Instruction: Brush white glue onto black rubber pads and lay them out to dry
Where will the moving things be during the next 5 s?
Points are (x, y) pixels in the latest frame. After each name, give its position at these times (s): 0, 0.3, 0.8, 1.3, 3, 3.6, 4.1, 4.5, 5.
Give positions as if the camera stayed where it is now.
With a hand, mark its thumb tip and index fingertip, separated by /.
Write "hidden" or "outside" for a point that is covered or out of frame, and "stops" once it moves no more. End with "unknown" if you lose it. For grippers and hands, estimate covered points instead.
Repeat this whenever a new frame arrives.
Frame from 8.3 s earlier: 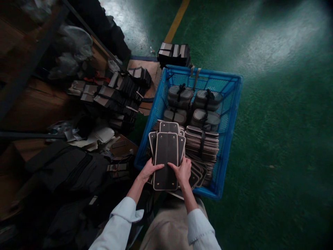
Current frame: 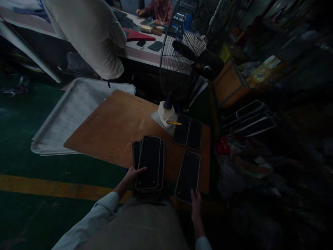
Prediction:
stack of black rubber pads: (149, 165) (153, 168) (157, 171) (160, 171) (153, 174) (153, 174) (147, 173) (134, 168) (132, 166)
black rubber pad: (188, 177) (197, 175) (198, 174) stops
black rubber pad: (150, 162) (152, 164) (155, 166) (158, 166) (180, 170) stops
black rubber pad: hidden hidden hidden hidden (153, 170) (153, 170) (153, 167) (163, 166) (165, 164)
left hand: (147, 168)/(145, 165) (150, 170)/(148, 166) (155, 172)/(151, 168) (161, 176)/(157, 169) (149, 175)/(146, 171) (150, 175)/(146, 170) (143, 173)/(143, 171) (130, 167)/(130, 166) (127, 164)/(128, 162)
right hand: (193, 188)/(192, 188) (201, 186)/(200, 188) (205, 184)/(207, 186) (163, 177)/(169, 173) (185, 178)/(187, 178) (170, 177)/(173, 173) (160, 170)/(161, 174) (168, 169)/(168, 175) (140, 169)/(145, 167)

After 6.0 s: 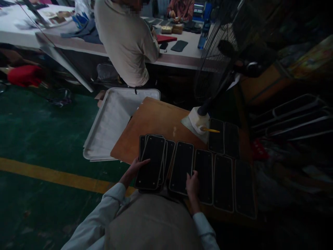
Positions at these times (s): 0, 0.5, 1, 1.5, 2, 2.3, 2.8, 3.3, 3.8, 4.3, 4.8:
stack of black rubber pads: (152, 163) (149, 159) (137, 156) (134, 155) (131, 154) (125, 151) (115, 149) (92, 145) (89, 143) (94, 140) (110, 144)
black rubber pad: hidden (150, 153) (156, 156) (160, 158) (156, 154) stops
black rubber pad: hidden hidden hidden (134, 152) (131, 149) (132, 145) (139, 145) (123, 142) (121, 138) stops
black rubber pad: hidden hidden hidden hidden hidden hidden (118, 149) (94, 145) (91, 144) (96, 141) (111, 145)
left hand: (151, 160)/(150, 157) (148, 157)/(148, 153) (138, 152)/(139, 151) (132, 150)/(132, 148) (128, 152)/(132, 148) (122, 148)/(127, 146) (113, 145)/(115, 143) (93, 142)/(94, 138) (87, 139)/(91, 138) (87, 137)/(92, 135) (106, 140)/(110, 137)
right hand: (190, 173)/(192, 171) (151, 162)/(158, 163) (162, 158)/(161, 164) (166, 162)/(171, 158) (141, 154)/(145, 158) (144, 151)/(146, 156) (149, 152)/(150, 155) (130, 148)/(131, 153) (141, 152)/(142, 147) (143, 152)/(152, 147) (136, 162)/(141, 152)

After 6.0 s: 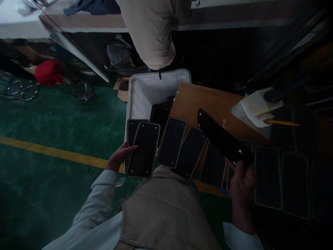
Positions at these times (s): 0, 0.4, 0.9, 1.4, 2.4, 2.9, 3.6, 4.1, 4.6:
stack of black rubber pads: (142, 149) (139, 154) (138, 158) (141, 153) (178, 136) (168, 139) (169, 129) (167, 125) (160, 129)
black rubber pad: (224, 139) (230, 116) (227, 109) (228, 111) stops
black rubber pad: (144, 149) (141, 155) (140, 160) (143, 155) (191, 137) (205, 110) stops
left hand: (138, 147)/(138, 141) (137, 150)/(134, 145) (132, 152)/(132, 150) (137, 150)/(135, 148) (179, 132)/(177, 130) (164, 132)/(164, 132) (168, 124)/(167, 124) (164, 120)/(165, 121) (156, 124)/(155, 123)
right hand: (238, 162)/(236, 157) (256, 136)/(256, 129) (226, 128)/(220, 122) (232, 132)/(222, 124) (200, 132)/(198, 132) (211, 103)/(211, 107) (187, 116)/(191, 115) (179, 117)/(177, 122) (178, 125)/(176, 125)

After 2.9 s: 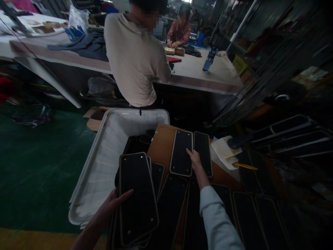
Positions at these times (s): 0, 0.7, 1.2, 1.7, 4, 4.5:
stack of black rubber pads: (137, 199) (141, 182) (140, 176) (129, 181) hidden hidden
left hand: (134, 190)/(134, 185) (139, 178)/(140, 173) (135, 170)/(137, 169) (123, 177)/(124, 172) unknown
right hand: (187, 148)/(186, 150) (163, 163)/(168, 160) (154, 165)/(152, 169) (153, 177)/(150, 174) (260, 180)/(261, 183) (254, 165)/(248, 165)

